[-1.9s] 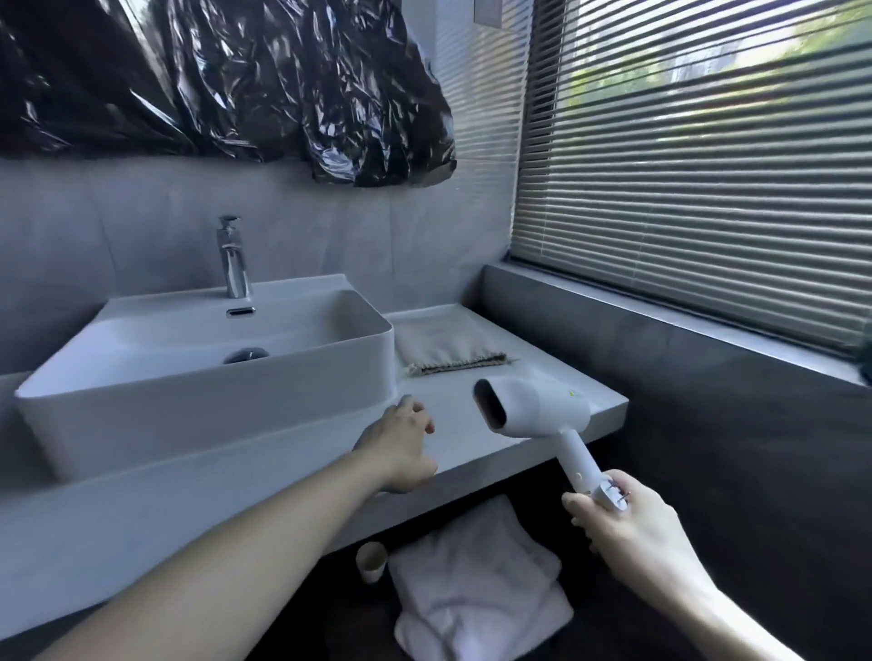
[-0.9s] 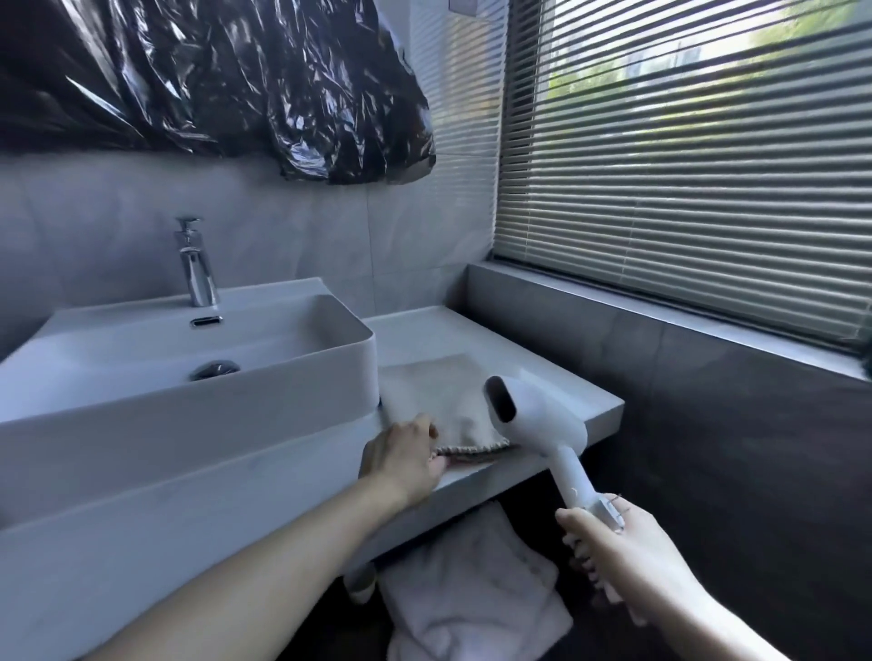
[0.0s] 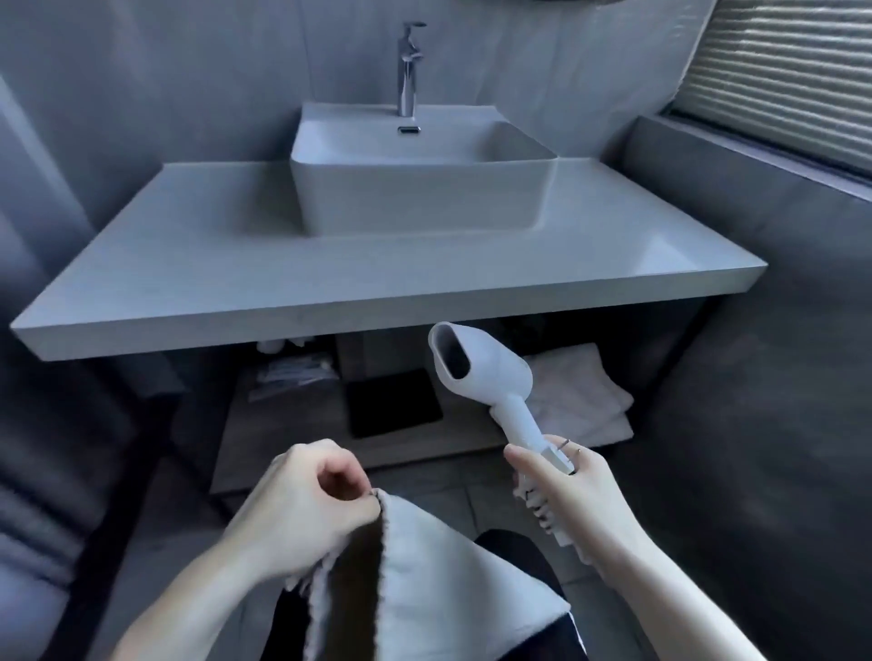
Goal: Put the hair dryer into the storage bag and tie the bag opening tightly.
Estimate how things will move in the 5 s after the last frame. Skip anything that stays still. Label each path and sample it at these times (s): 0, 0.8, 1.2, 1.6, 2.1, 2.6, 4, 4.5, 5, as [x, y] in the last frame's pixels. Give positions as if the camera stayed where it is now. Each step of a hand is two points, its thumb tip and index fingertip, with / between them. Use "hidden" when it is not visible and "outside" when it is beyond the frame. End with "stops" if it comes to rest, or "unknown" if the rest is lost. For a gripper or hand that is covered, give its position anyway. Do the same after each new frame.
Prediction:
white hair dryer: [501, 387] [460, 422] [486, 496] [499, 512] [486, 517] [442, 442] [457, 504] hidden hidden
beige drawstring storage bag: [436, 589] [321, 554] [309, 605] [323, 627] [364, 626] [351, 591] [401, 643] [401, 599] [389, 618]
left hand: [371, 504]/[365, 506] [312, 526]/[326, 526] [392, 643]/[395, 626] [378, 657]/[410, 649] [371, 574]/[365, 492] [385, 478]/[364, 409] [401, 497]/[422, 421] [377, 510]/[412, 425] [384, 545]/[411, 452]
right hand: [506, 451]/[521, 471] [477, 509]/[467, 508] [491, 585]/[498, 584] [517, 566]/[516, 613] [495, 582]/[499, 572] [475, 525]/[494, 476] [443, 511]/[443, 496] [443, 501]/[426, 473] [434, 529]/[432, 522]

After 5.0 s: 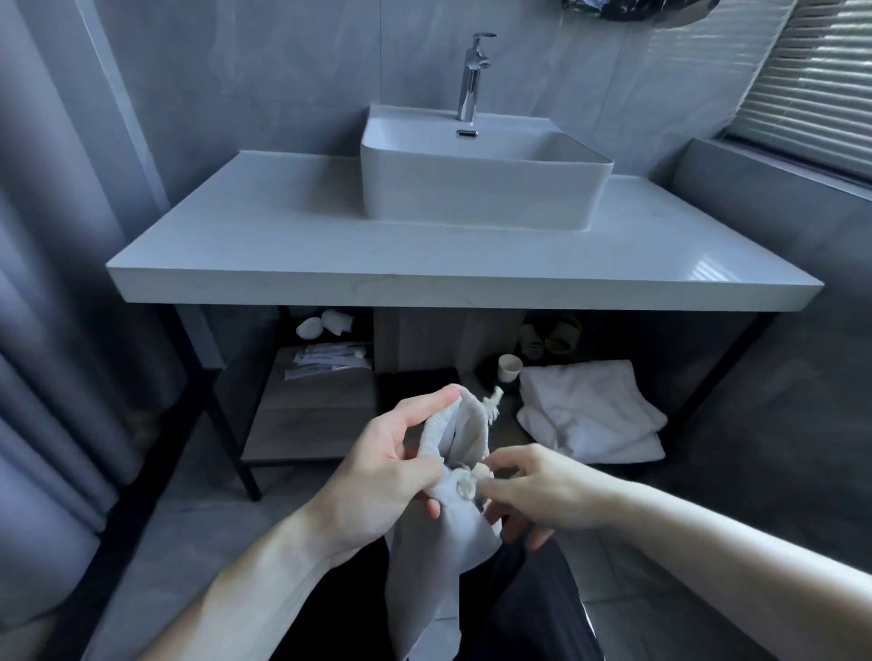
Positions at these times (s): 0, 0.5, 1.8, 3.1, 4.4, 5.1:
beige drawstring storage bag: [439, 538] [455, 558] [480, 497] [464, 505] [477, 488] [471, 499]
left hand: [433, 480]/[463, 400] [449, 502]/[479, 410] [412, 463]/[429, 425] [378, 409]/[373, 394] [343, 363]/[351, 380] [331, 335]/[344, 354]
right hand: [475, 484]/[471, 482] [472, 468]/[455, 445] [529, 430]/[531, 433] [555, 451]/[600, 459] [647, 385]/[639, 390] [665, 434]/[646, 421]

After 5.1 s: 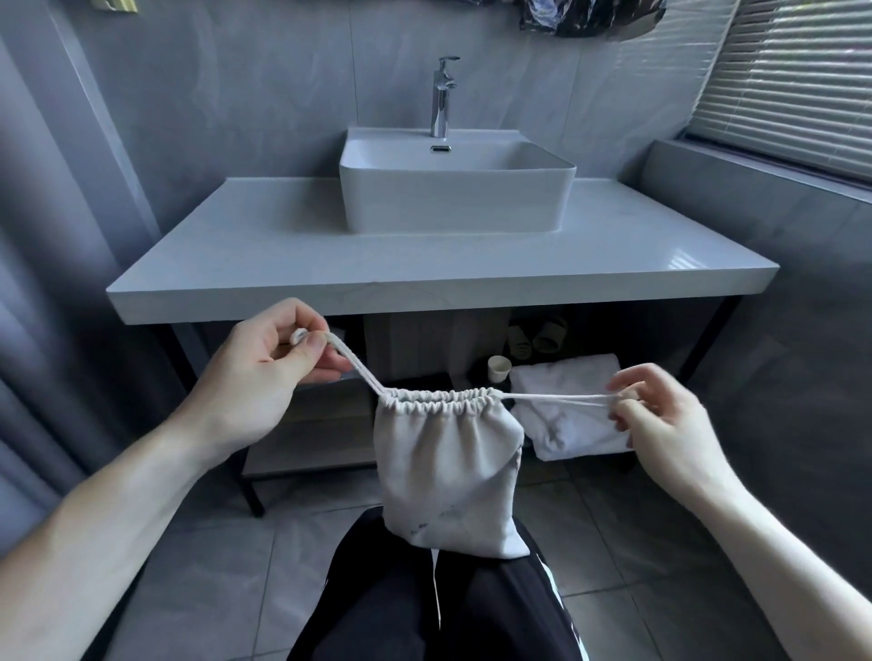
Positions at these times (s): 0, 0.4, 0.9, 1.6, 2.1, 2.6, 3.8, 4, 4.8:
beige drawstring storage bag: [450, 473] [448, 479] [466, 461] [434, 444] [435, 499] [438, 495] [435, 490] [432, 497] [433, 428]
left hand: [315, 334]/[326, 349] [326, 327]/[341, 338] [300, 334]/[312, 341] [204, 321]/[207, 322] [279, 384]/[292, 343] [429, 415]/[409, 425] [420, 383]/[401, 390] [414, 375]/[397, 384] [343, 437]/[392, 450]
right hand: [625, 405]/[606, 395] [510, 423]/[495, 410] [548, 379]/[546, 403] [569, 355]/[564, 380] [547, 354]/[527, 380] [551, 347]/[532, 375] [484, 421]/[478, 376] [435, 431]/[425, 400] [485, 329]/[477, 321]

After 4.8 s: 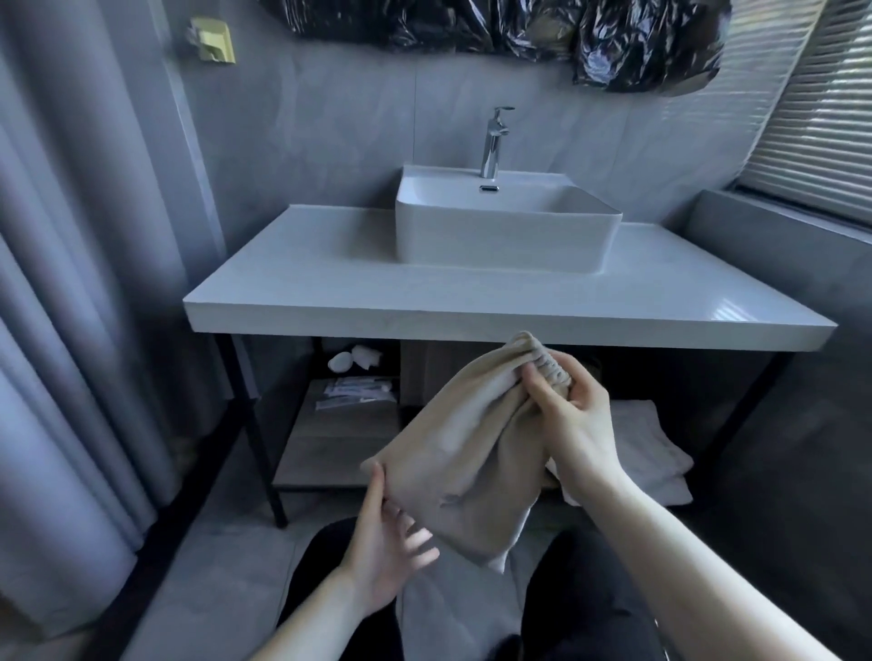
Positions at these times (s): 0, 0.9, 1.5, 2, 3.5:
beige drawstring storage bag: [470, 457] [459, 463] [446, 443] [445, 423] [446, 423]
left hand: [383, 456]/[425, 474] [425, 433]/[403, 456] [421, 410]/[397, 440] [421, 400]/[399, 419] [428, 417]/[406, 408]
right hand: [528, 365]/[521, 357] [519, 434]/[514, 438] [490, 413]/[494, 434] [482, 415]/[482, 410] [490, 435]/[500, 433]

